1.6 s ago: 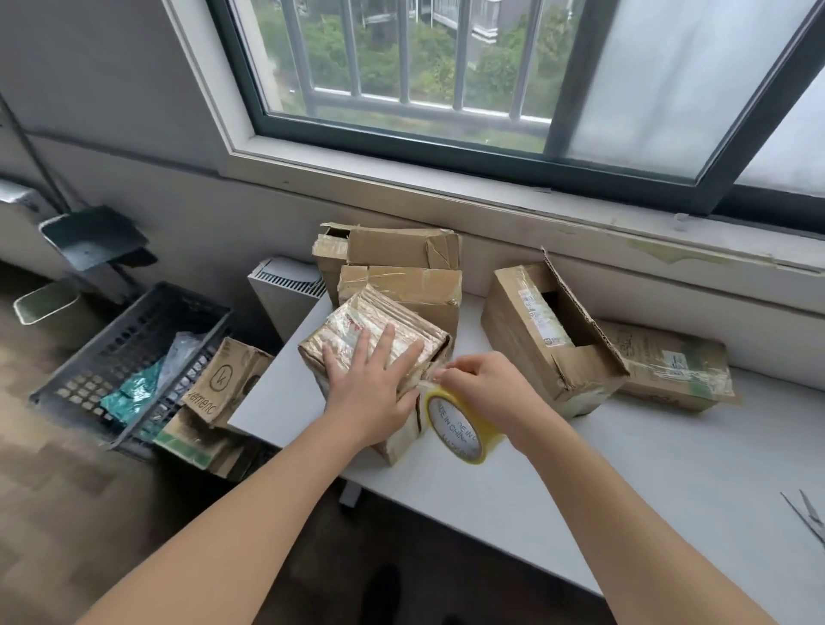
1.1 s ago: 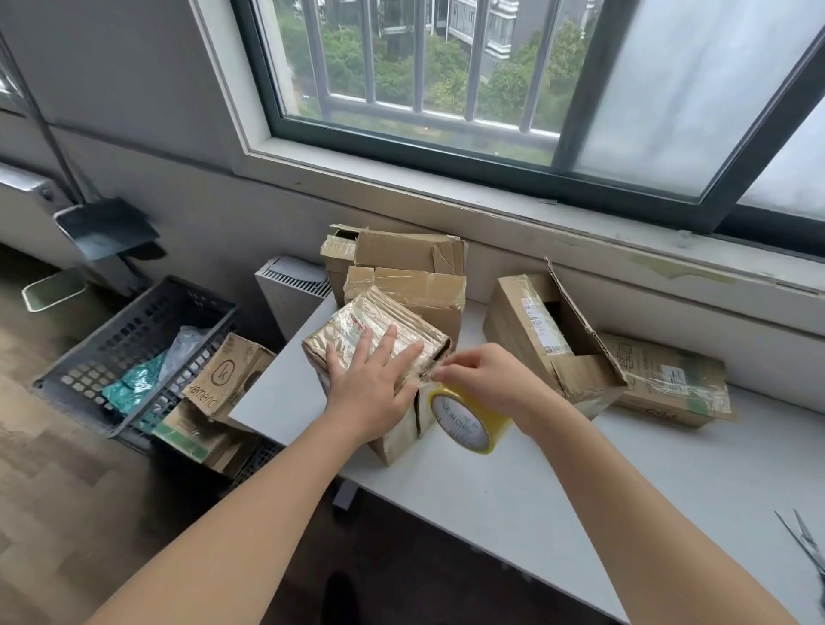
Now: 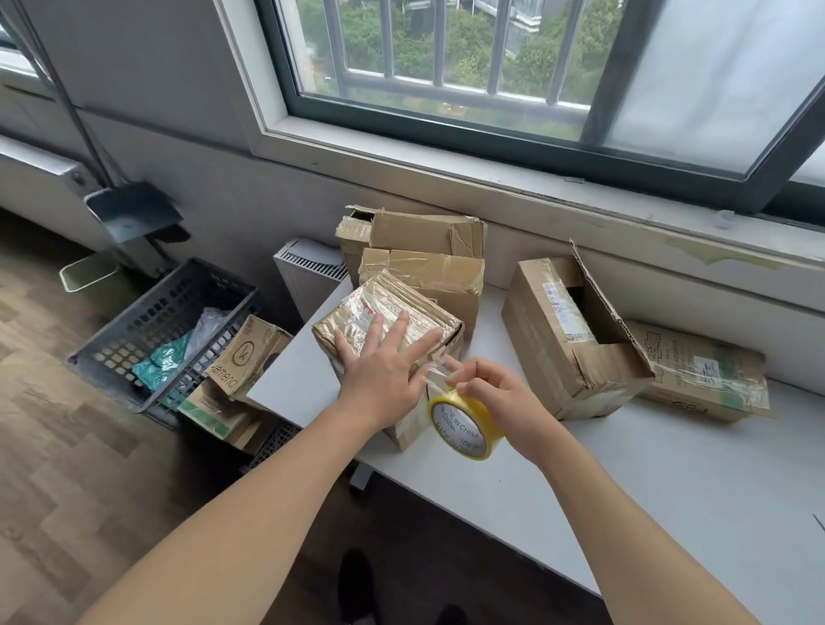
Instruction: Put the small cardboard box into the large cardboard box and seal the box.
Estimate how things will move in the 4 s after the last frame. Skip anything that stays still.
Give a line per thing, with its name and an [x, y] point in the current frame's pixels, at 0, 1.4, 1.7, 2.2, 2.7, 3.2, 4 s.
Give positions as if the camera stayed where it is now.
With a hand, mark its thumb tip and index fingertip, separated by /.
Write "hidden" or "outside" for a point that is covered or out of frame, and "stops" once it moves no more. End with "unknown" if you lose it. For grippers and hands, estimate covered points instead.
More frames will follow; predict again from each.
yellow packing tape roll: [465, 424] [456, 418] [462, 420] [465, 425] [453, 416] [445, 420] [461, 416]
left hand: [427, 360]/[439, 322] [423, 376]/[437, 327] [432, 376]/[445, 335] [422, 381]/[457, 350] [435, 375]/[457, 349] [446, 351]/[465, 312] [439, 353]/[449, 304]
right hand: [455, 390]/[449, 393] [453, 372]/[464, 385] [458, 374]/[467, 387] [453, 383]/[456, 398] [435, 373]/[441, 386] [431, 365]/[445, 384] [451, 377]/[475, 415]

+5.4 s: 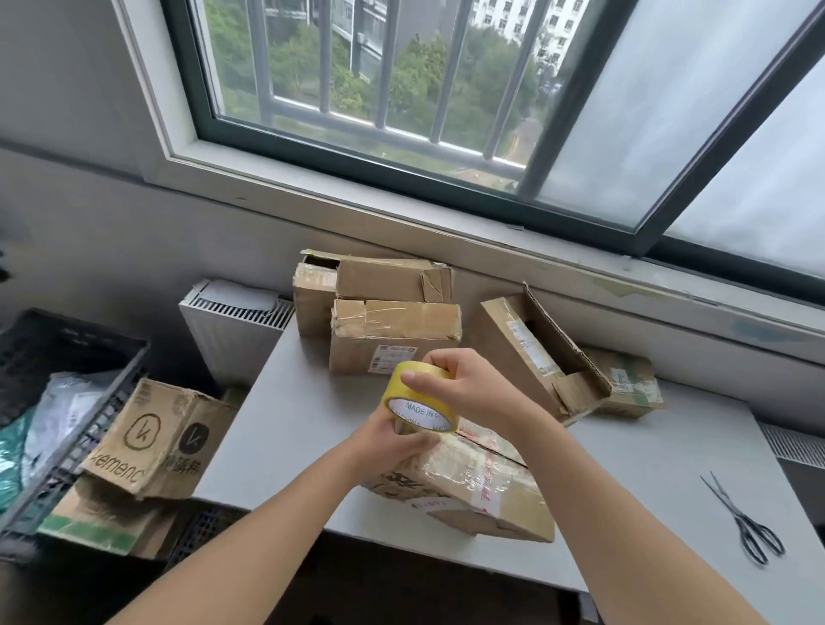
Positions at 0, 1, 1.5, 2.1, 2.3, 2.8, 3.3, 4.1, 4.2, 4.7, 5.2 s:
taped cardboard box with red-lettered strip: [462, 479] [446, 462] [447, 458] [450, 452] [457, 457] [469, 459] stops
yellow packing tape roll: [421, 397] [460, 438] [467, 433] [581, 474] [586, 477] [593, 481] [591, 498] [592, 521] [589, 519] [572, 502] [586, 504]
left hand: [437, 438]/[430, 406] [391, 414]/[402, 378] [396, 395]/[405, 382] [395, 395]/[399, 362] [419, 400]/[418, 378] [456, 501]/[467, 394] [459, 502]/[470, 397] [455, 501]/[464, 391] [454, 501]/[464, 391] [454, 499]/[464, 392] [460, 495]/[463, 392]
right hand: [401, 374]/[423, 392] [416, 419]/[450, 427] [434, 414]/[461, 425] [543, 449]/[575, 464] [551, 449]/[571, 470] [560, 451]/[583, 473] [558, 465]/[563, 471] [554, 479]/[526, 465] [547, 480]/[520, 465] [532, 461]/[515, 464] [543, 461]/[510, 448]

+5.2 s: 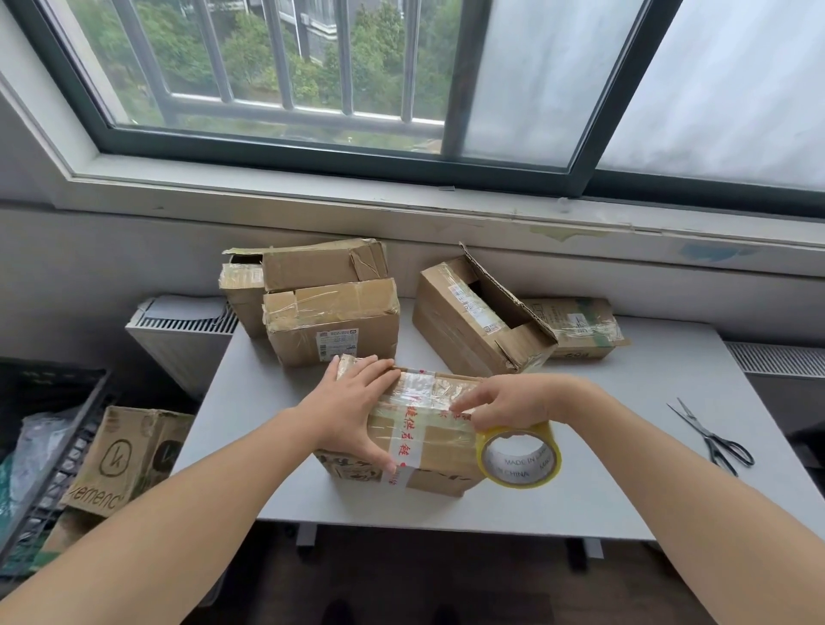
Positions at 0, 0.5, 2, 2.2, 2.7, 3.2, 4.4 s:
taped cardboard box with red-lettered strip: [404, 428] [407, 428] [419, 407] [419, 408] [415, 412] stops
yellow packing tape roll: [518, 454] [524, 386] [542, 380] [542, 390] [538, 408] [530, 411] [525, 417]
left hand: [399, 467]/[400, 365] [395, 465]/[391, 350] [401, 455]/[398, 347] [396, 458]/[397, 349] [384, 463]/[395, 353] [390, 414]/[383, 347] [399, 390]/[364, 352]
right hand: [471, 419]/[444, 412] [473, 370]/[446, 353] [505, 379]/[538, 375] [496, 383]/[529, 388] [493, 397]/[533, 403] [487, 402]/[517, 411] [486, 403]/[515, 415]

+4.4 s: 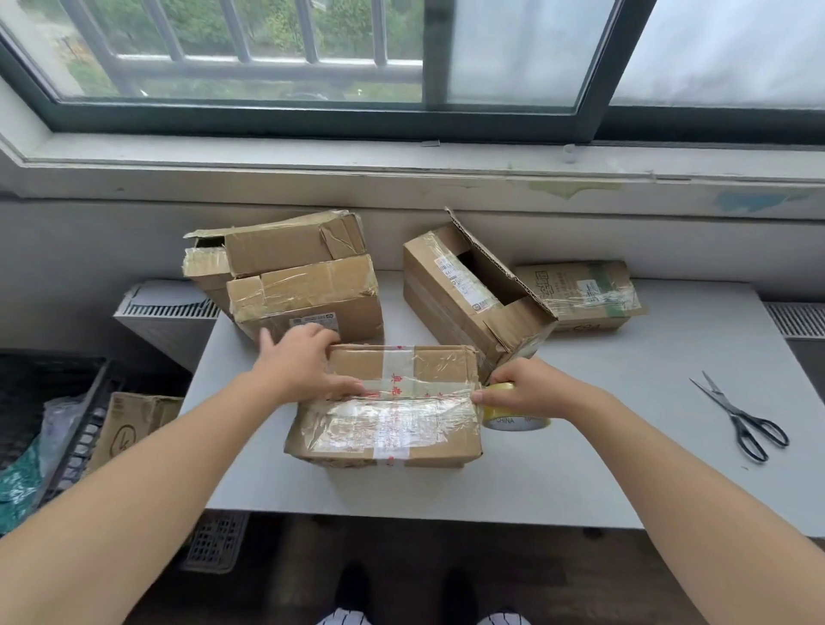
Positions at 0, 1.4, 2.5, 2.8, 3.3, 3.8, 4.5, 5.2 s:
taped cardboard box with red-lettered strip: [389, 406] [392, 408] [389, 407] [386, 408] [399, 421] [313, 408] [317, 400] [276, 407]
yellow packing tape roll: [514, 408] [513, 412] [506, 413] [503, 413] [490, 379] [324, 348] [302, 347] [240, 351]
left hand: [372, 384]/[340, 339] [332, 387]/[324, 381] [457, 397]/[430, 345] [474, 469]/[487, 356] [441, 450]/[455, 327] [292, 463]/[284, 318] [279, 459]/[275, 343] [268, 399]/[244, 303]
right hand: [470, 395]/[505, 404] [466, 395]/[505, 405] [469, 395]/[507, 412] [463, 394]/[505, 410] [471, 343]/[510, 362] [294, 326]/[323, 333] [274, 324]/[316, 334] [183, 328]/[232, 324]

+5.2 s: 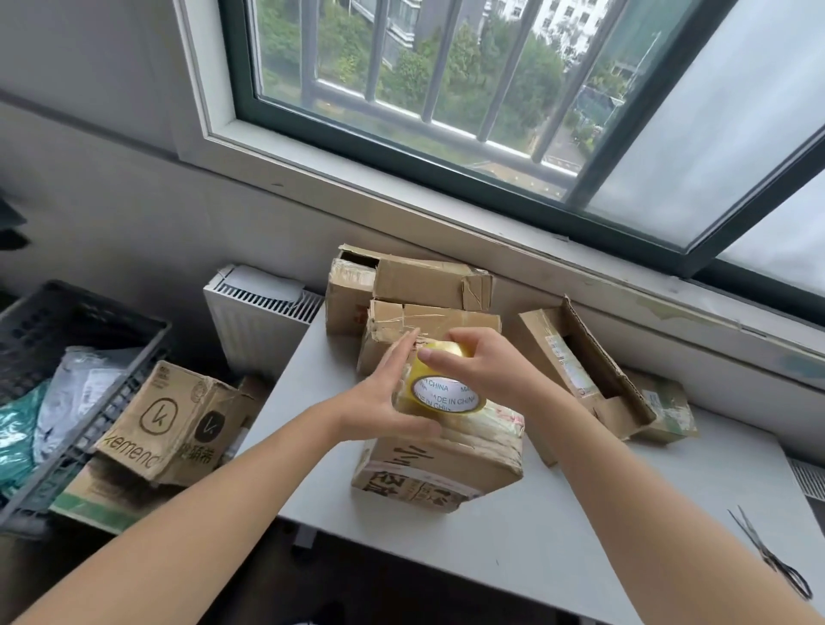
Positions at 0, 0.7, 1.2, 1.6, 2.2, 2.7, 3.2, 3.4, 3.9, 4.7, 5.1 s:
taped cardboard box with red-lettered strip: [438, 438] [442, 432] [445, 430] [444, 429] [445, 429] [450, 425] [455, 425] [456, 424] [451, 424] [450, 423] [463, 428]
yellow packing tape roll: [446, 380] [473, 393] [496, 404] [510, 411] [514, 402] [566, 452] [563, 464] [561, 463] [559, 464] [555, 471] [551, 474]
left hand: [438, 429]/[420, 332] [432, 423]/[416, 338] [431, 416]/[424, 340] [435, 412]/[430, 335] [433, 409]/[433, 342] [430, 407]/[433, 343] [431, 408]/[436, 340] [427, 387]/[439, 340] [421, 370]/[419, 338] [430, 363]/[429, 375] [503, 412]/[456, 358]
right hand: [416, 347]/[428, 351] [429, 369]/[458, 374] [447, 383]/[472, 374] [468, 385]/[494, 384] [464, 366]/[504, 386] [521, 410]/[559, 433] [523, 420]/[562, 440] [524, 420]/[561, 439] [522, 423]/[559, 440] [520, 424]/[552, 455] [518, 423]/[528, 453]

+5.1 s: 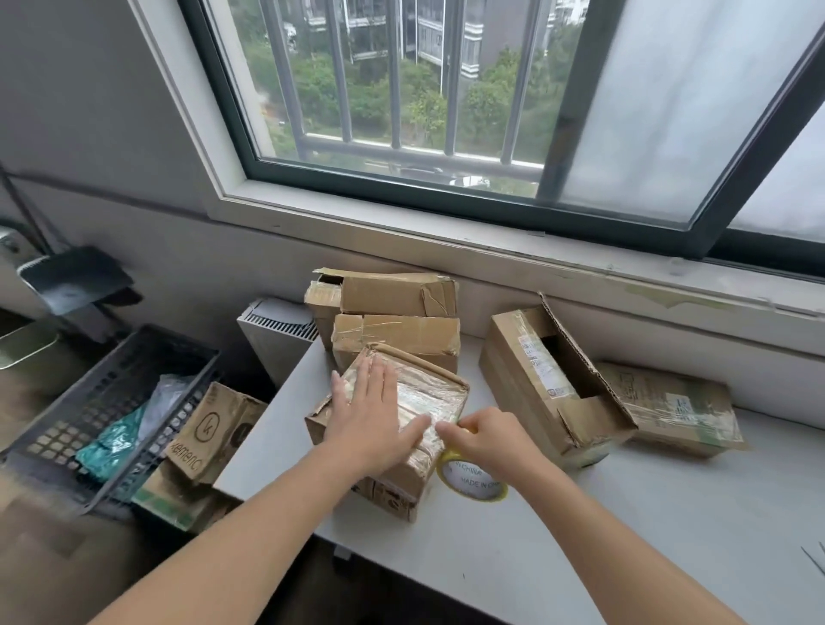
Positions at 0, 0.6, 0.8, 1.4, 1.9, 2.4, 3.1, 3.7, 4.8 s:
taped cardboard box with red-lettered strip: [388, 425] [385, 431] [402, 449] [444, 471] [439, 480] [443, 481] [445, 488] [451, 475] [453, 469]
yellow packing tape roll: [473, 472] [471, 470] [488, 440] [451, 427] [572, 542] [561, 559] [552, 568] [569, 479] [590, 468]
left hand: [425, 409]/[388, 359] [436, 460]/[435, 380] [437, 446]/[440, 374] [401, 431]/[401, 391] [389, 437]/[385, 405] [389, 441]/[387, 410] [394, 439]/[389, 432] [416, 454]/[396, 409] [429, 462]/[432, 417]
right hand: [434, 419]/[455, 451] [454, 425]/[483, 457] [470, 397]/[506, 430] [422, 399]/[447, 416] [527, 486]/[574, 518] [527, 506]/[566, 543] [525, 516]/[557, 555] [530, 440]/[571, 470] [546, 433]/[585, 450]

